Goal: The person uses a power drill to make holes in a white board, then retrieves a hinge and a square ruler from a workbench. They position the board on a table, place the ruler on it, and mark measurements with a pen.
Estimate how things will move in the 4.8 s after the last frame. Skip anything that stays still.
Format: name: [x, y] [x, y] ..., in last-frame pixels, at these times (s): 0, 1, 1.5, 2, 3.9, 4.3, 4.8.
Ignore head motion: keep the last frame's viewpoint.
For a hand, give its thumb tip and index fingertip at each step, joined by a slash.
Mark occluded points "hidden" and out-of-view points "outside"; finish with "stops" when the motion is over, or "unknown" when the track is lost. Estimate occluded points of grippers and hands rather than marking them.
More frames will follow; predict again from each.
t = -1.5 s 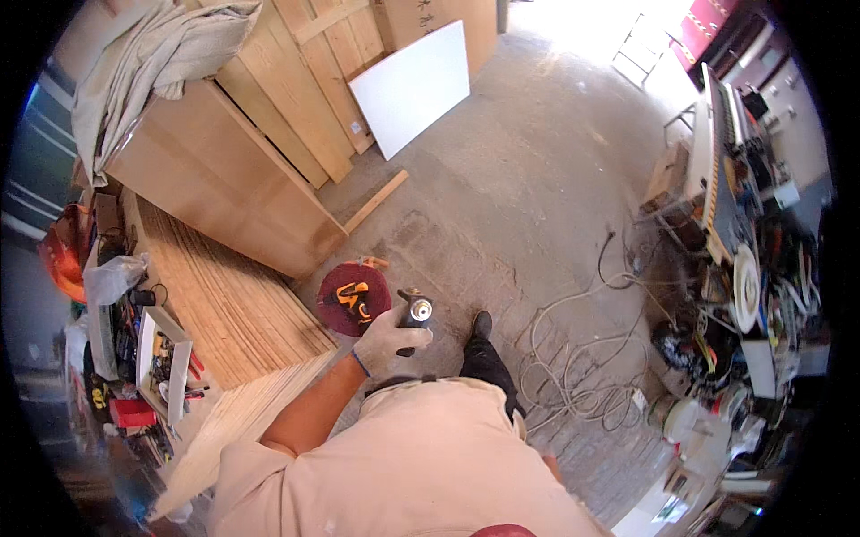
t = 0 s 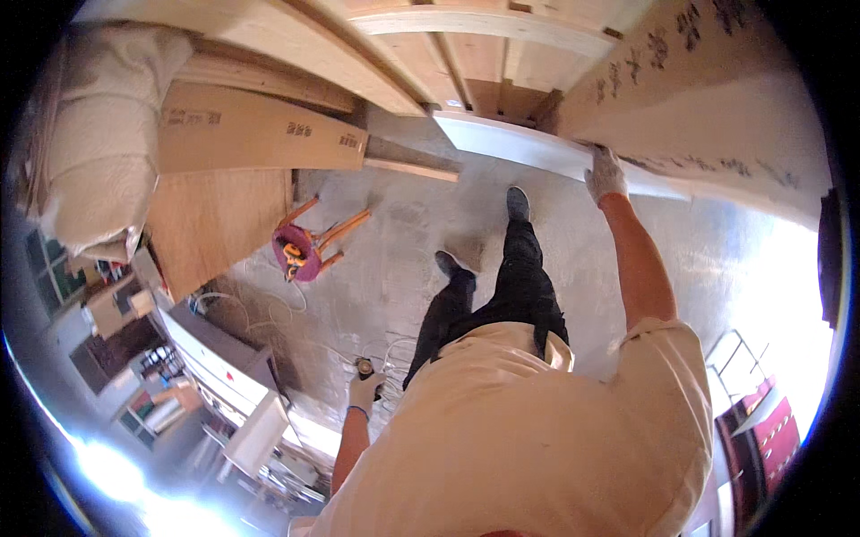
small handheld power tool (trim router): [367, 372] [455, 410] [478, 408] [477, 407] [194, 367] [173, 346] [157, 330]
white rectangular board: [544, 150] [529, 183] [523, 185] [476, 213] [191, 310] [171, 281] [156, 250]
left hand: [383, 375]/[379, 376] [480, 398]/[479, 401] [503, 397]/[501, 401] [500, 386]/[501, 386] [207, 358]/[208, 355] [184, 338]/[186, 337] [166, 321]/[168, 320]
right hand: [587, 170]/[595, 145] [596, 150]/[600, 137] [593, 168]/[593, 162] [581, 177]/[578, 160] [224, 296]/[226, 287] [194, 263]/[194, 258] [161, 241]/[161, 237]

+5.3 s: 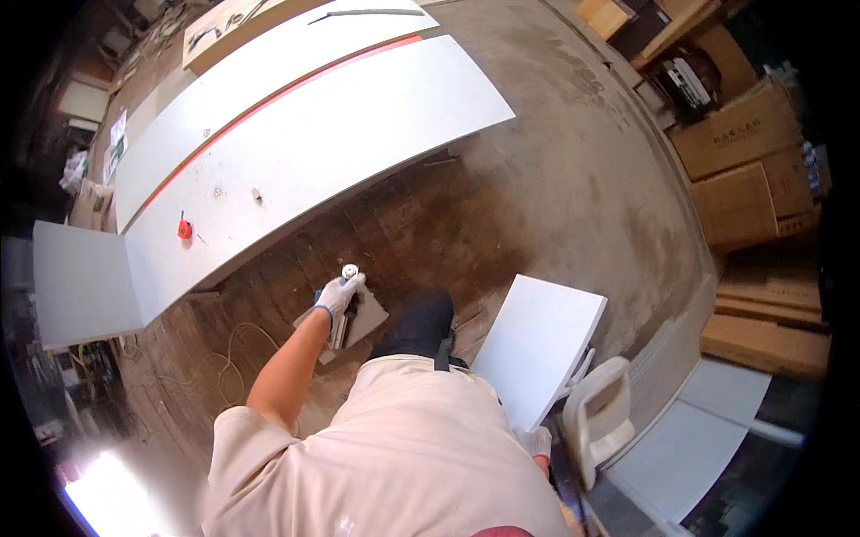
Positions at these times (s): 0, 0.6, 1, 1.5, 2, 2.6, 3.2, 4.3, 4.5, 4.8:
small handheld power tool (trim router): [349, 277] [368, 138] [367, 127] [374, 127] stops
white rectangular board: [537, 349] [577, 229] [581, 179] [612, 133] [671, 87] outside outside outside outside outside
left hand: [360, 277]/[359, 288] [379, 148]/[368, 149] [377, 139]/[361, 139] [565, 79]/[562, 77] [644, 7]/[637, 14] outside outside outside outside [543, 13]/[530, 14]
right hand: [517, 428]/[518, 431] [598, 319]/[600, 322] [604, 245]/[605, 246] [670, 235]/[669, 236] [701, 201]/[698, 187] [568, 87]/[568, 79] [506, 85]/[505, 81] [551, 74]/[541, 74] [546, 65]/[536, 65] [528, 40]/[518, 41]

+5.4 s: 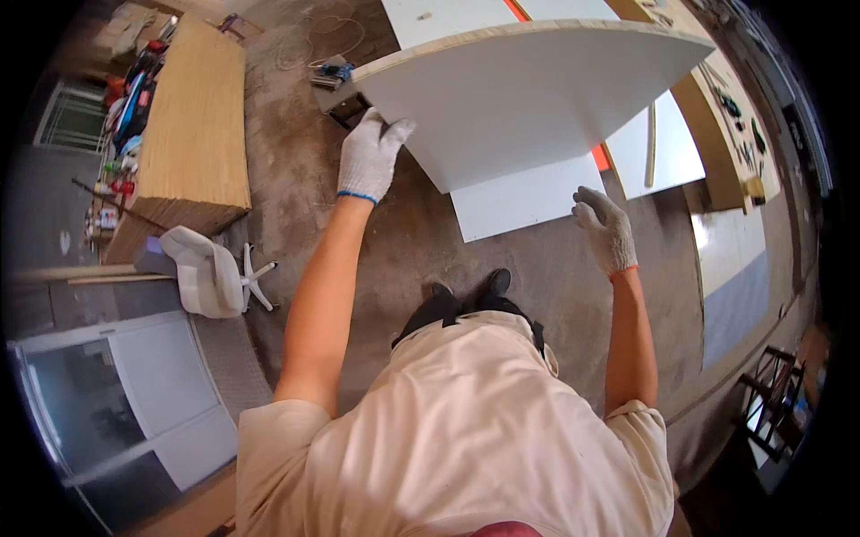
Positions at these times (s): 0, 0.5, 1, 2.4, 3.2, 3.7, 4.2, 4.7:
white rectangular board: [524, 101] [539, 86] [512, 102] [524, 227] [507, 178] [506, 177] [511, 176] [512, 167]
left hand: [410, 120]/[398, 112] [418, 123]/[406, 111] [420, 152]/[407, 145] [449, 219]/[446, 234] [457, 248]/[445, 254] [466, 245]/[460, 249] [464, 248]/[460, 246] [470, 252]/[466, 246]
right hand: [582, 206]/[581, 192] [587, 234]/[589, 209] [637, 140]/[657, 121] [595, 191]/[605, 203] [598, 198]/[606, 197] [599, 199]/[605, 197] [605, 202]/[609, 201] [609, 217]/[613, 216]

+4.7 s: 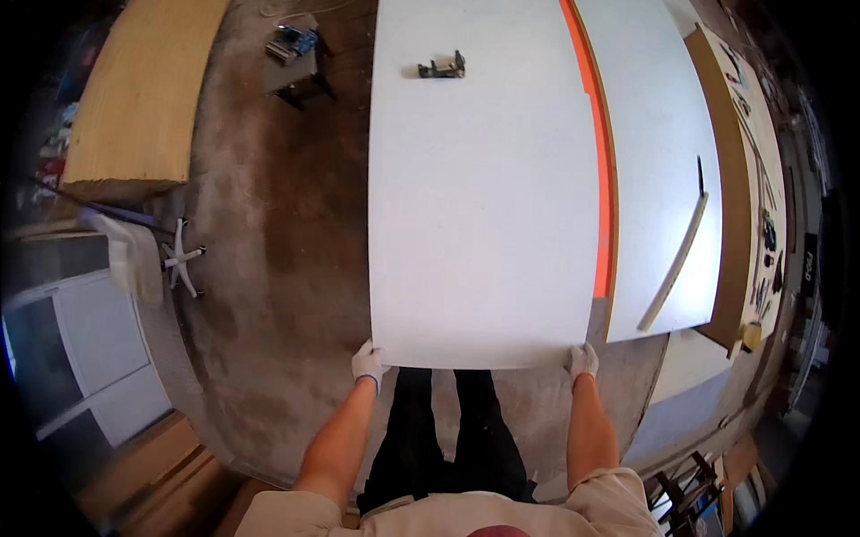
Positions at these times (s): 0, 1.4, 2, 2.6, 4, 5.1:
white rectangular board: [484, 228] [469, 249] stops
left hand: [383, 349]/[383, 335] [321, 407]/[324, 388] [305, 458]/[306, 453] [229, 410]/[239, 407] [163, 257]/[170, 262] [149, 191]/[156, 191]
right hand: [574, 347]/[580, 340] [539, 437]/[543, 424] [492, 430]/[499, 416] [383, 309]/[391, 297] [167, 42]/[174, 43] [73, 58]/[80, 46]

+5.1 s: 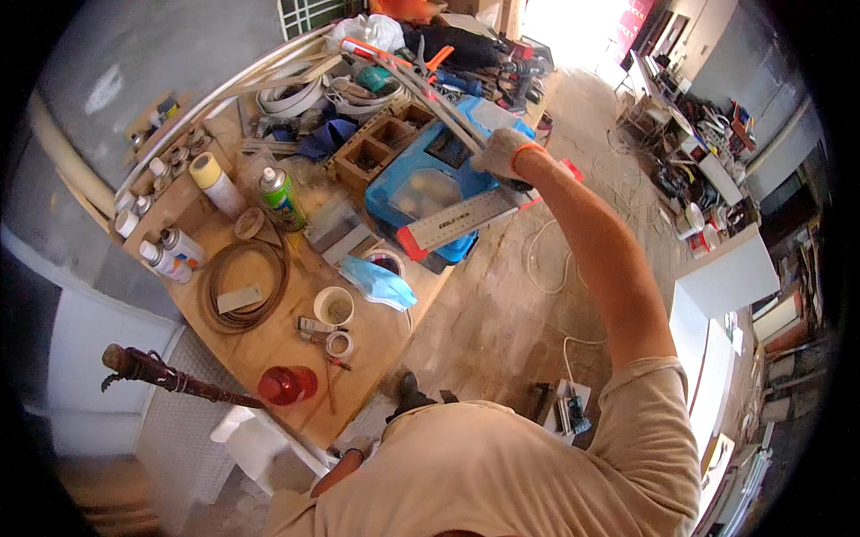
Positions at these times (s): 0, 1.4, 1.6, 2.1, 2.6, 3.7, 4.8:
metal T-square ruler with red tips: [454, 124] outside outside outside outside outside outside
left hand: [378, 444]/[380, 441] outside outside outside outside outside outside
right hand: [470, 160]/[491, 157] outside outside outside outside outside outside

